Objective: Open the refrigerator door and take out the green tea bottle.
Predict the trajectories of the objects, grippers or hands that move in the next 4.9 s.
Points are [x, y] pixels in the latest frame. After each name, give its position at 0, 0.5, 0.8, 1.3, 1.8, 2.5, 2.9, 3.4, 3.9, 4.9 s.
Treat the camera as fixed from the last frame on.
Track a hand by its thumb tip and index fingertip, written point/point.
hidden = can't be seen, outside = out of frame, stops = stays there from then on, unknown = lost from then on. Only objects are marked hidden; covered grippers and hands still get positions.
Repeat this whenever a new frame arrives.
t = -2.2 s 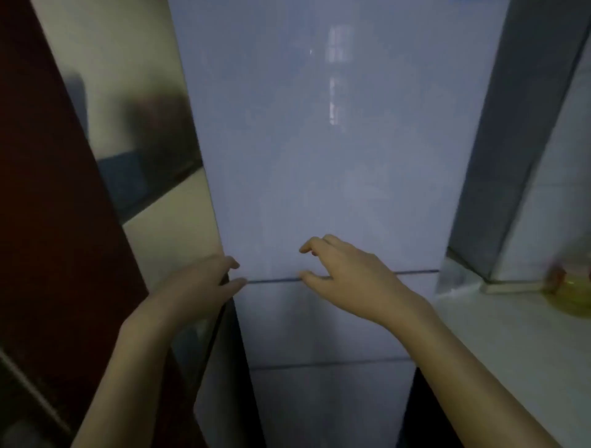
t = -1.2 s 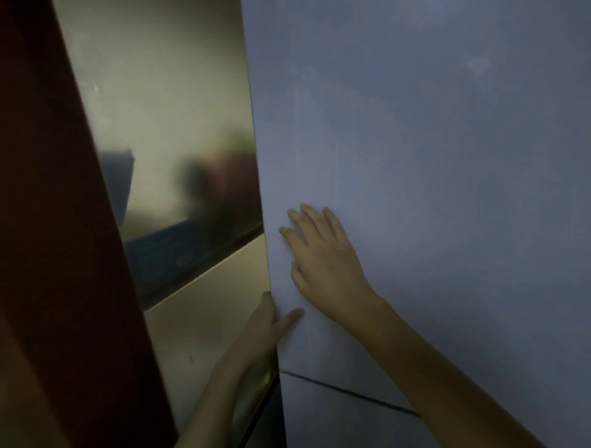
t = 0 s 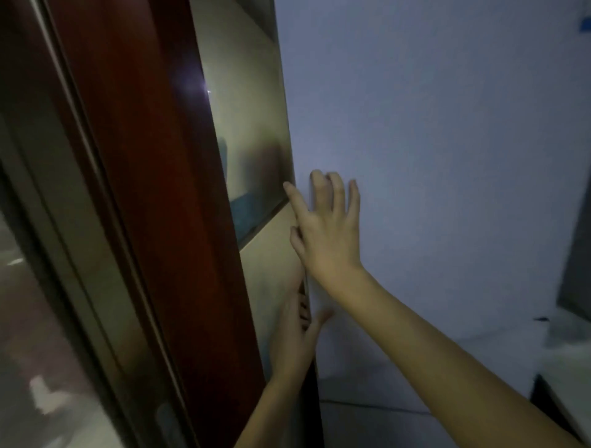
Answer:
white upper refrigerator door: [429, 157] [457, 147] [482, 142] [519, 158] outside outside stops
left hand: [330, 307]/[317, 308] [385, 390]/[357, 391] outside outside unknown
right hand: [301, 227]/[296, 182] [356, 246]/[349, 188] [423, 273]/[423, 203] outside unknown

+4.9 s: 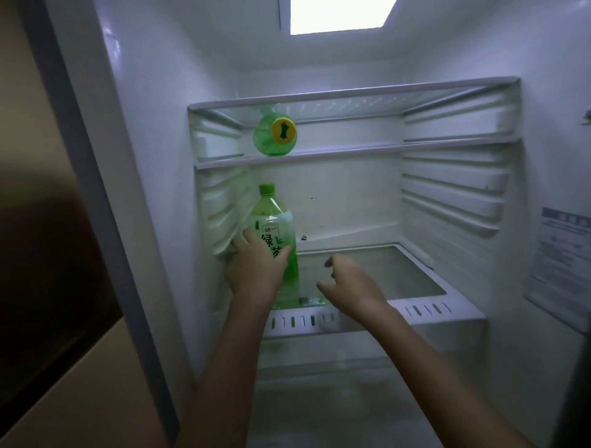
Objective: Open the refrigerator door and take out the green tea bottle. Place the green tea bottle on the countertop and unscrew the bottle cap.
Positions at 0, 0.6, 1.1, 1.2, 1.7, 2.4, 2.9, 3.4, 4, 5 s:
large green tea bottle: [274, 242] [280, 246] [294, 250] [298, 252] [296, 258] [245, 314] [237, 446] hidden hidden hidden
green bottle cap: [267, 189] [273, 190] [290, 190] [295, 190] [293, 183] [203, 219] [157, 366] hidden hidden hidden
left hand: [287, 244]/[249, 236] [299, 226]/[258, 209] [317, 231]/[277, 224] [322, 233]/[282, 226] [330, 232]/[288, 227] [272, 293]/[194, 287] outside/[187, 401] unknown
right hand: [320, 278]/[327, 267] [300, 264]/[297, 266] [330, 264]/[321, 271] [330, 259]/[322, 273] [332, 274]/[322, 292] [326, 337]/[307, 352] outside unknown

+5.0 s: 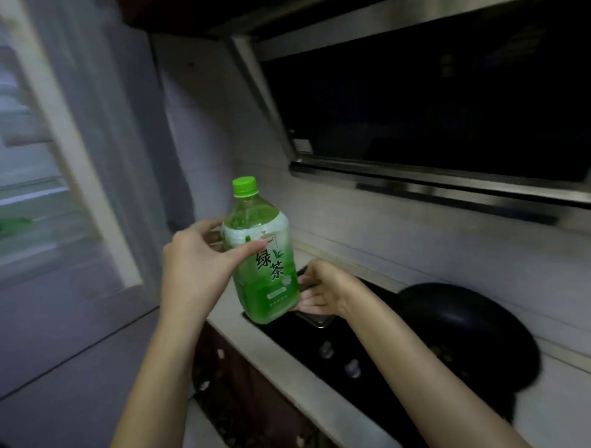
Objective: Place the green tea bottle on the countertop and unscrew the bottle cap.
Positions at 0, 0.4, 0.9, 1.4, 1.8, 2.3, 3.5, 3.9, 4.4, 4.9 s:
large green tea bottle: [260, 259] [429, 249] outside outside hidden hidden outside outside outside outside
green bottle cap: [245, 187] [433, 170] outside outside hidden hidden outside outside outside outside
left hand: [270, 241]/[238, 220] [453, 234]/[415, 199] outside outside unknown
right hand: [305, 278]/[295, 285] [472, 288]/[454, 291] outside outside unknown

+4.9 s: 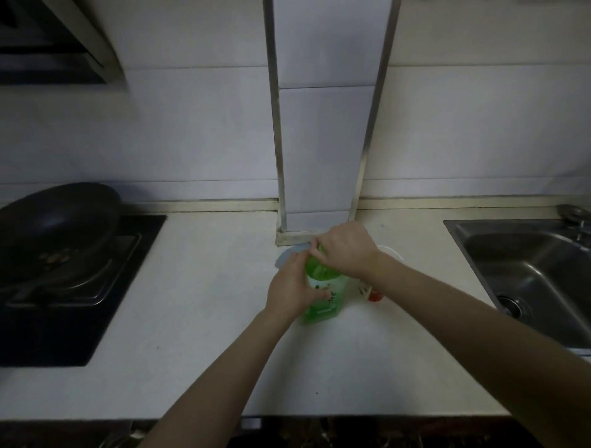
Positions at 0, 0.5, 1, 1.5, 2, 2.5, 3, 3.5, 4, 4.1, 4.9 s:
green bottle cap: [321, 249] [322, 250] [323, 248] [324, 247] [325, 242] [327, 242] [330, 243] [328, 244] [354, 231] [359, 250] [361, 304]
right hand: [309, 236]/[332, 251] [307, 251]/[329, 245] [312, 240]/[325, 236] [315, 250]/[322, 238] [309, 241]/[336, 245] [323, 245]/[314, 233] [320, 247]/[319, 233] [325, 248]/[316, 238] [345, 244]/[352, 230] [351, 261]/[358, 251] [368, 311]/[364, 301]

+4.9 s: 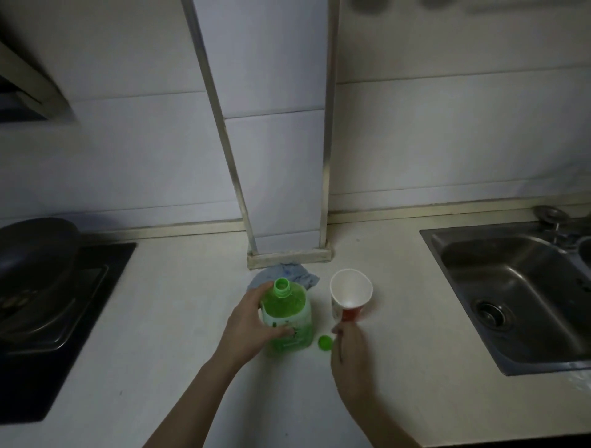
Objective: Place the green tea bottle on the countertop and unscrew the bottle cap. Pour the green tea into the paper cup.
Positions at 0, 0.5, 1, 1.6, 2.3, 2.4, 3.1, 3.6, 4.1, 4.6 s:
large green tea bottle: [287, 320] [287, 317] [288, 311] [289, 241] [249, 91] [250, 96] [247, 78] [244, 92] [242, 97] [235, 92]
red and white paper cup: [350, 296] [346, 288] [332, 238] [352, 154] [353, 137] [350, 140] [346, 177] [343, 183] [340, 192] [340, 198]
left hand: [295, 332]/[276, 283] [296, 329]/[277, 286] [309, 336]/[279, 294] [308, 255]/[282, 222] [274, 116]/[247, 57] [275, 118]/[250, 59] [265, 97]/[241, 35] [261, 109]/[237, 52] [256, 115]/[234, 58] [250, 111]/[227, 53]
right hand: [337, 340]/[332, 331] [324, 313]/[349, 285] [313, 264]/[341, 227] [334, 199]/[367, 151] [338, 187]/[370, 136] [333, 191]/[364, 138] [323, 219]/[353, 172] [321, 221]/[350, 180] [319, 225]/[346, 184] [320, 232]/[349, 191]

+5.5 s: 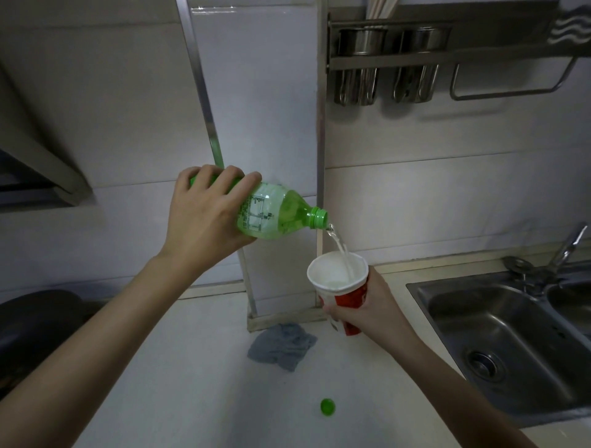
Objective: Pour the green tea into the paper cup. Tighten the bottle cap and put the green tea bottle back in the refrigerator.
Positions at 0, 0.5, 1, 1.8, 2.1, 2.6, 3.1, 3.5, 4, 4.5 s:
large green tea bottle: [255, 207] [272, 261] [270, 316] [289, 374] [285, 378] [286, 379] [285, 381] [285, 383] stops
green bottle cap: [327, 406] [327, 406] [327, 406] [327, 406] [327, 406] [327, 406] [323, 398] [304, 355] [284, 347] [270, 356]
red and white paper cup: [340, 287] [329, 295] [324, 314] [326, 355] [326, 354] [317, 372] stops
left hand: [266, 221]/[252, 181] [291, 288]/[263, 251] [290, 318]/[258, 298] [307, 388]/[282, 357] [303, 395]/[276, 355] [304, 388]/[276, 346] [303, 386]/[278, 350] [301, 386]/[279, 351] [300, 386]/[280, 356] [301, 386]/[276, 351]
right hand: [324, 311]/[343, 270] [319, 320]/[338, 279] [320, 333]/[339, 298] [315, 367]/[336, 345] [315, 379]/[335, 354] [319, 418]/[333, 395] [318, 400]/[328, 386] [302, 362]/[306, 341] [285, 348]/[291, 331] [281, 348]/[274, 346]

